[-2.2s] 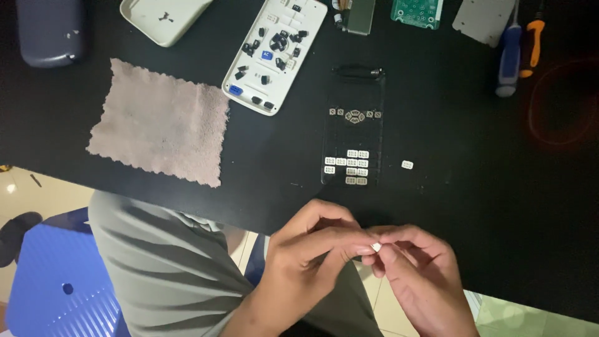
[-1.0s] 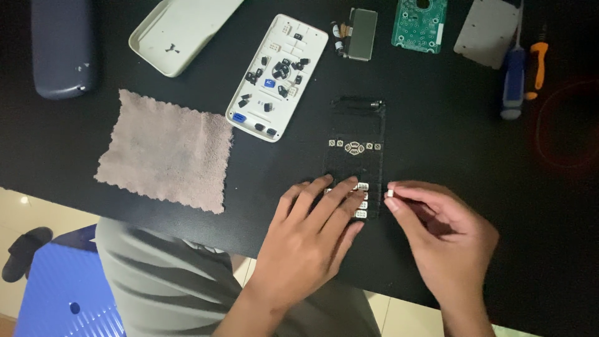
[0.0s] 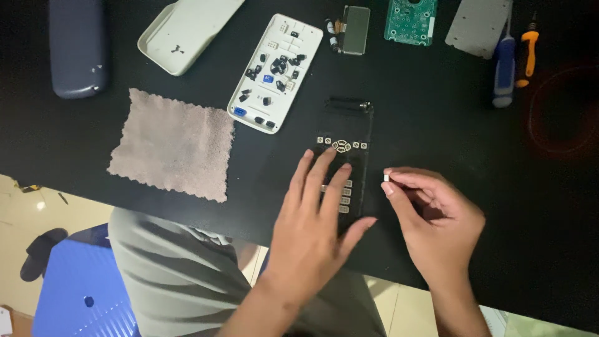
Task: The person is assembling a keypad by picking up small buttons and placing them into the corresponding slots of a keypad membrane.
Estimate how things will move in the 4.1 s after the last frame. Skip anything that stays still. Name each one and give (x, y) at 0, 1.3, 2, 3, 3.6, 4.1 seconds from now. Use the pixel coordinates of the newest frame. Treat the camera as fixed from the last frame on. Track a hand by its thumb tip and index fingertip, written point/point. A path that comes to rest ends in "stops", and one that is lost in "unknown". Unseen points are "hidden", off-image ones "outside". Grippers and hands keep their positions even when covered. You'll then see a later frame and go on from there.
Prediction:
black calculator keypad frame: (343, 155) (353, 137) (399, 184) (389, 183) (369, 175) (354, 166)
white keypad button: (387, 178) (396, 175) (433, 174) (426, 177) (401, 136) (382, 120)
left hand: (374, 217)/(349, 169) (361, 184)/(361, 142) (371, 257)/(419, 183) (330, 237)/(425, 208) (357, 208)/(374, 150) (336, 174)/(352, 129)
right hand: (387, 184)/(390, 178) (394, 182)/(399, 176) (427, 181)/(430, 159) (415, 184)/(426, 181) (399, 151)/(384, 126) (397, 139)/(364, 118)

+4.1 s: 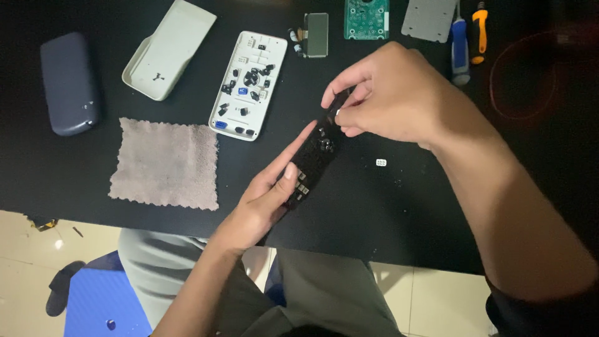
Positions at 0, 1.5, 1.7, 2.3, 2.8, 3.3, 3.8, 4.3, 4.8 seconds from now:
black calculator keypad frame: (315, 157) (351, 140) (343, 143) (351, 144) (335, 145) (329, 145) stops
white keypad button: (338, 113) (377, 105) (377, 106) (371, 110) (360, 114) (363, 109) stops
left hand: (296, 166)/(314, 125) (377, 237)/(347, 114) (354, 238)/(292, 112) (352, 206)/(319, 149) (276, 159)/(272, 146) (287, 166)/(286, 155) (330, 198)/(325, 188) (323, 201)/(333, 194) (335, 201)/(330, 193)
right hand: (353, 128)/(323, 114) (370, 116)/(382, 103) (371, 119)/(383, 106) (368, 112)/(368, 102) (366, 111)/(348, 102) (361, 111)/(349, 101) stops

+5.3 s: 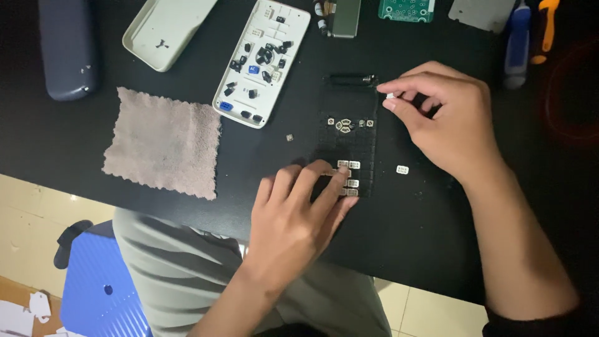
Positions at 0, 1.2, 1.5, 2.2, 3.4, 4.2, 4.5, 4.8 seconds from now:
white keypad button: (390, 96) (389, 98) (388, 99) (395, 105) (368, 167) (365, 173) stops
left hand: (355, 194)/(345, 170) (301, 127)/(303, 126) (306, 125)/(318, 126) (319, 141)/(325, 123) (334, 215)/(338, 188) (333, 210)/(321, 198) (328, 208)/(317, 195) (327, 209)/(316, 200)
right hand: (388, 100)/(379, 92) (387, 102)/(379, 91) (386, 102)/(378, 93) (390, 115)/(396, 92) (369, 170)/(359, 157) (366, 168)/(367, 161) (420, 160)/(426, 133) (413, 193)/(409, 158)

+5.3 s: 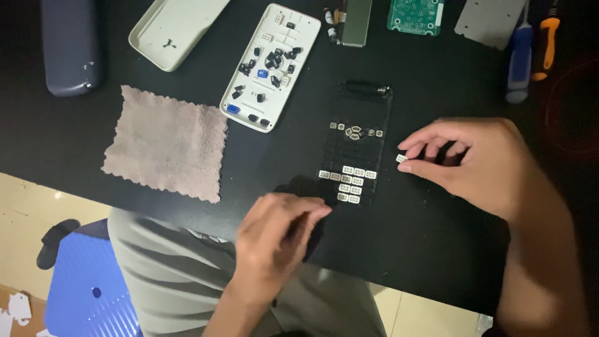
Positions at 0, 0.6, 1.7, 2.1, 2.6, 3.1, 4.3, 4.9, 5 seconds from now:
white keypad button: hidden hidden hidden hidden hidden hidden (278, 201) (262, 211) (262, 208)
left hand: (321, 210)/(321, 210) (329, 174)/(318, 181) (334, 201)/(326, 179) (276, 87)/(283, 69) (267, 80)/(272, 93) (280, 72)/(281, 82) (283, 184)/(285, 178) (269, 203)/(269, 187) (270, 198)/(268, 185)

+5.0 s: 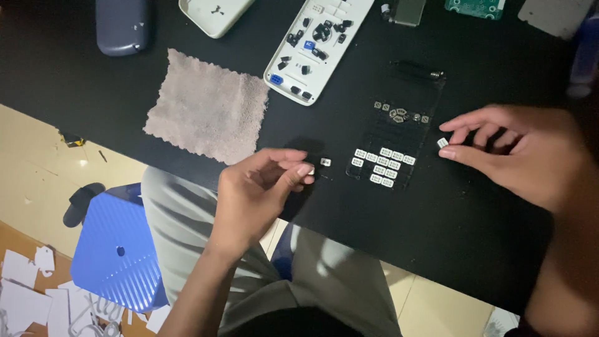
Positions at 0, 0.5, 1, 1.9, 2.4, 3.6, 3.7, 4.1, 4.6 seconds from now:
white keypad button: (326, 162) (326, 162) hidden hidden (337, 162) (312, 165) (315, 168) (339, 168) (371, 168)
white keypad button: (311, 171) (308, 148) stops
left hand: (306, 170)/(305, 158) (300, 149)/(302, 136) (334, 160)/(335, 161) (358, 159)/(369, 157) (334, 167)/(343, 155) (317, 170)/(315, 154) (316, 169)/(317, 162) (354, 161)/(363, 167) (365, 163)/(380, 164)
right hand: (444, 148)/(444, 128) (440, 149)/(441, 128) (438, 153)/(438, 132) (437, 155)/(435, 133) stops

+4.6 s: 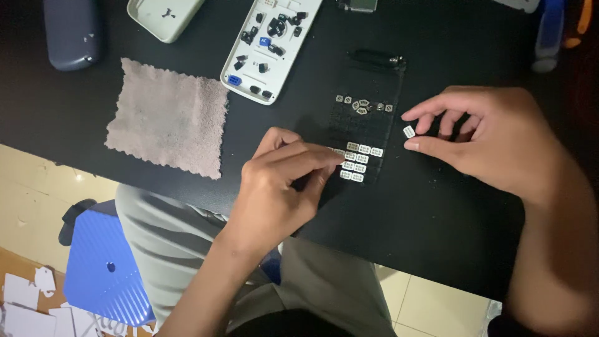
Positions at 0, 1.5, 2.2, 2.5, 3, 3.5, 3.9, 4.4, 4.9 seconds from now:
left hand: (331, 161)/(344, 161) (368, 183)/(359, 185) (363, 180)/(358, 182) (347, 208)/(351, 201) (335, 202)/(331, 181) (340, 202)/(329, 176) (343, 192)/(336, 173) (349, 185)/(347, 165) (349, 187)/(346, 166)
right hand: (407, 144)/(402, 123) (380, 153)/(385, 149) (377, 153)/(381, 149) (377, 153)/(379, 153) (378, 151)/(379, 151) (378, 152)/(379, 154) (378, 160)/(378, 153) (379, 175)/(379, 154) (404, 166)/(405, 138)

